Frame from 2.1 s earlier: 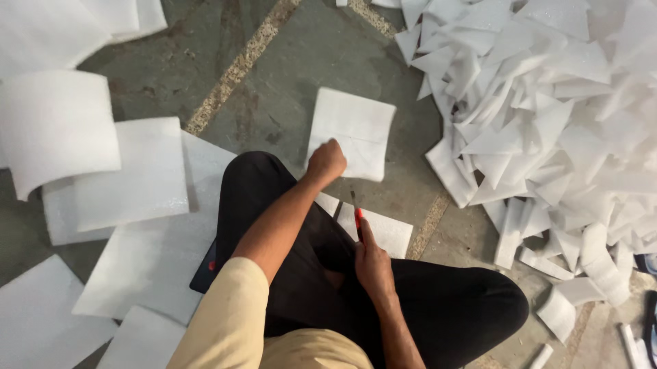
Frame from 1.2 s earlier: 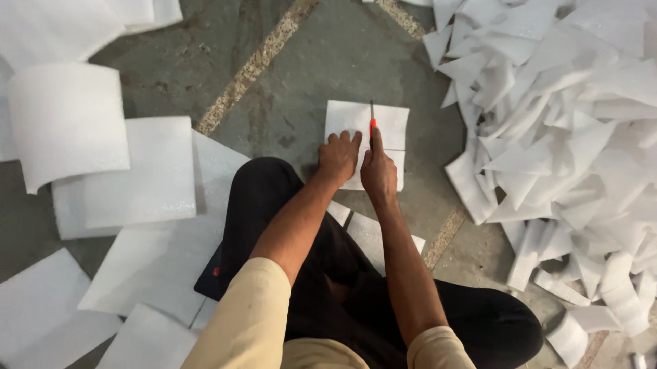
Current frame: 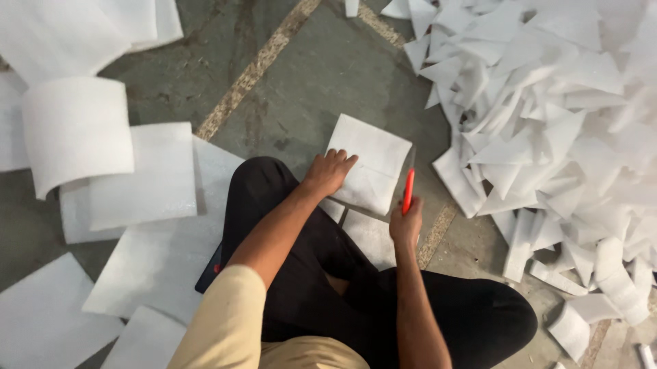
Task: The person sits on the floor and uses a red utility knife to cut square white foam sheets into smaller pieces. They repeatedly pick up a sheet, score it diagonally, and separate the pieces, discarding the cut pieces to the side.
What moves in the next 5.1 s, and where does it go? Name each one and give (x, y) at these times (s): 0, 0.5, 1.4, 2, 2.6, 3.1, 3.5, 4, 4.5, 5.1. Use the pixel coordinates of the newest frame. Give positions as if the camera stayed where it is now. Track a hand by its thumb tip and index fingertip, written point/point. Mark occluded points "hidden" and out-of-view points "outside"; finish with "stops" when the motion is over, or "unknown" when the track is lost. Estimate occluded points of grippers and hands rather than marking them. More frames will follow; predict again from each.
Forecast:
red utility knife: (409, 188) (413, 176) (382, 170) (392, 181) (371, 216) (444, 206) (402, 199) (451, 207) (433, 206) (416, 191)
white foam square: (368, 165) (366, 176) (353, 161) (364, 176) (359, 232) (360, 201) (383, 238) (376, 236) hidden hidden
left hand: (339, 169)/(353, 149) (352, 164)/(336, 142) (349, 150)/(348, 140) (361, 157)/(357, 140) (352, 246)/(355, 213) (353, 194)/(340, 172) (381, 254)/(374, 201) (376, 241)/(410, 194) (512, 137)/(553, 94) (139, 152)/(63, 139)
right hand: (397, 207)/(406, 198) (394, 184)/(395, 180) (371, 177)/(363, 176) (368, 193)/(370, 189) (356, 235)/(378, 203) (407, 210)/(413, 210) (401, 210)/(398, 215) (449, 212)/(425, 211) (433, 206)/(410, 207) (411, 194)/(400, 196)

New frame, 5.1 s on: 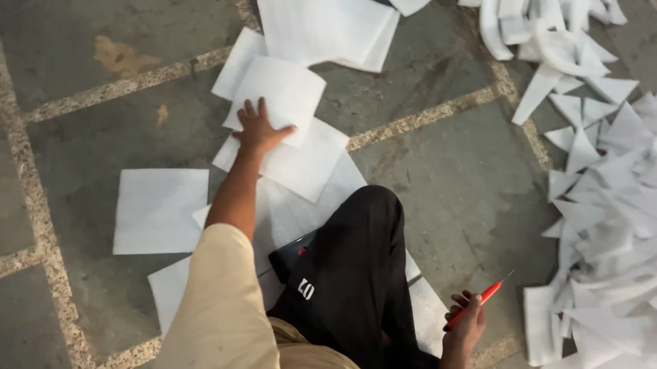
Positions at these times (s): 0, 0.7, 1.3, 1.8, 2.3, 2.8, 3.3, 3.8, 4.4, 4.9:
red utility knife: (483, 296) (469, 292) (544, 350) (520, 333) (516, 332) (476, 293) (487, 242) (485, 242) (471, 306) (509, 299)
curved white foam sheet: (276, 99) (351, 105) (499, 295) (464, 332) (467, 231) (459, 226) (456, 222) (452, 222) (457, 224) (462, 226)
thin white foam strip: hidden hidden hidden hidden hidden hidden hidden hidden (477, 253) (497, 264)
left hand: (295, 130)/(258, 94) (365, 132)/(369, 106) (446, 258)/(455, 235) (467, 282)/(461, 288) (450, 204)/(450, 178) (440, 270)/(468, 244) (439, 274)/(469, 240) (439, 272)/(467, 238) (441, 274)/(466, 239) (448, 273)/(468, 240)
right hand: (478, 296)/(464, 292) (449, 293)/(452, 289) (515, 328)/(521, 324) (514, 338)/(499, 332) (492, 327)/(503, 324) (461, 304)/(486, 296) (474, 257)/(492, 242) (480, 257)/(487, 243) (458, 318)/(469, 313) (489, 301)/(488, 305)

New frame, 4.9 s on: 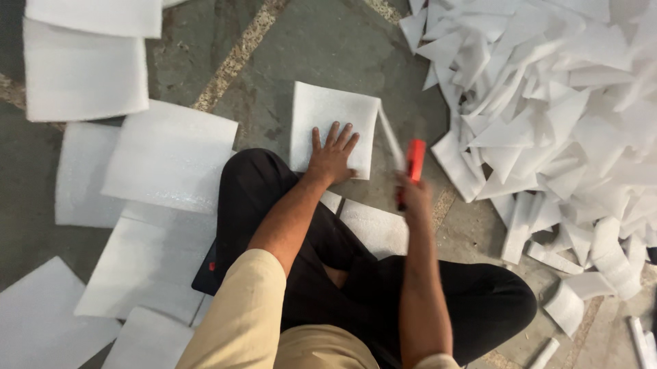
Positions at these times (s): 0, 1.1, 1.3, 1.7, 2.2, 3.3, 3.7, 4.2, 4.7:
red utility knife: (415, 162) (349, 129) (337, 101) (334, 92) (356, 216) (347, 86) (359, 189) (357, 147) (348, 110)
curved white foam sheet: (334, 130) (340, 133) (339, 130) (339, 131) (343, 130) (348, 128) stops
thin white foam strip: (391, 137) (480, 204) stops
left hand: (356, 174)/(356, 132) (324, 167)/(325, 112) (325, 167)/(325, 111) (326, 166)/(326, 111) (332, 164)/(327, 117) (339, 165)/(333, 112) (341, 167)/(335, 116) (340, 159)/(335, 121) (334, 155)/(333, 118)
right hand: (400, 175)/(402, 179) (349, 157)/(356, 130) (338, 128)/(341, 100) (338, 115)/(338, 92) (362, 239)/(363, 213) (350, 106)/(351, 85) (362, 210)/(363, 188) (357, 171)/(363, 147) (350, 132)/(353, 111)

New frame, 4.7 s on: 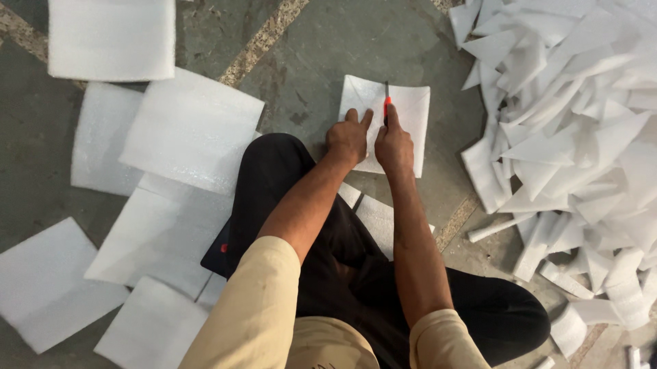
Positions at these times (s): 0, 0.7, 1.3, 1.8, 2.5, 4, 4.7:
red utility knife: (387, 105) (382, 205) (393, 110) (384, 185) (443, 162) (421, 174) (418, 182)
curved white foam sheet: (384, 126) (381, 115) (385, 129) (385, 127) (392, 149) (384, 167) (374, 161)
left hand: (361, 149)/(368, 108) (367, 140)/(367, 131) (367, 134)/(373, 113) (365, 136)/(376, 109) (372, 129)/(355, 99) (388, 140)/(384, 120) (375, 123)/(364, 100)
right hand: (384, 129)/(391, 106) (380, 231)/(390, 205) (388, 136)/(397, 112) (381, 209)/(388, 183) (423, 170)/(421, 172) (395, 186)/(397, 179) (387, 193)/(388, 186)

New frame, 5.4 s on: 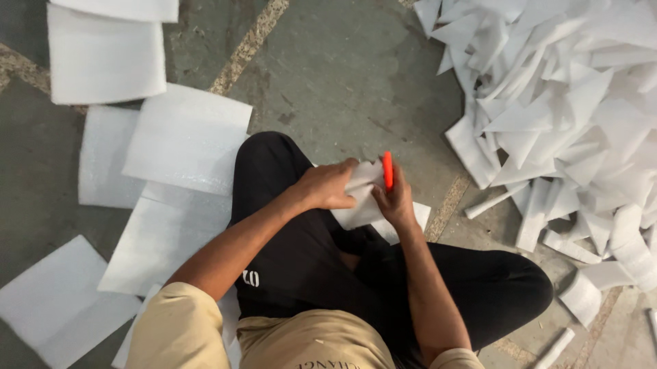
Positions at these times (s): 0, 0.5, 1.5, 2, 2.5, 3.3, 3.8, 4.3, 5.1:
red utility knife: (388, 170) (403, 163) (562, 179) (424, 164) (400, 161) (341, 65) (361, 194) (361, 135) (353, 126)
curved white foam sheet: (359, 193) (368, 169) hidden hidden hidden hidden hidden hidden hidden
flat white foam sheet: (188, 139) (188, 139) (188, 139) (302, 83) (346, 116) (347, 113) (347, 113) (353, 108) (349, 104)
left hand: (353, 205)/(352, 169) (361, 181)/(351, 146) (201, 111)/(148, 85) (266, 123)/(277, 100) (332, 149)/(332, 102) (329, 118)/(332, 92) (330, 143)/(334, 93) (342, 142)/(338, 89) (341, 137)/(334, 86)
right hand: (367, 188)/(384, 158) (376, 183)/(395, 177) (466, 156)/(484, 145) (411, 180)/(418, 166) (392, 178)/(406, 158) (343, 86)/(343, 60) (366, 214)/(365, 189) (362, 160)/(368, 133) (357, 142)/(354, 119)

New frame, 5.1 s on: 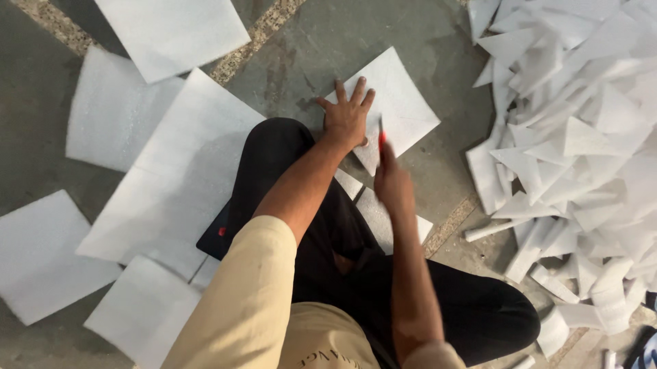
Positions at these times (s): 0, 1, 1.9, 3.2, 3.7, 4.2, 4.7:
red utility knife: (382, 140) (395, 95) (386, 166) (433, 161) (428, 157) (419, 164) (399, 191)
flat white foam sheet: (382, 111) (387, 119) (386, 118) (394, 134) (394, 151) (393, 155) (373, 193)
left hand: (365, 145)/(372, 89) (366, 149)/(371, 97) (365, 131)/(378, 102) (367, 131)/(373, 102) (402, 142)/(392, 115) (390, 143)/(394, 125) (392, 181)/(390, 167)
right hand: (381, 160)/(386, 134) (390, 118)/(399, 93) (380, 189)/(394, 164) (419, 177)/(423, 168) (407, 165)/(404, 159) (391, 172)/(390, 166) (378, 197)/(403, 181)

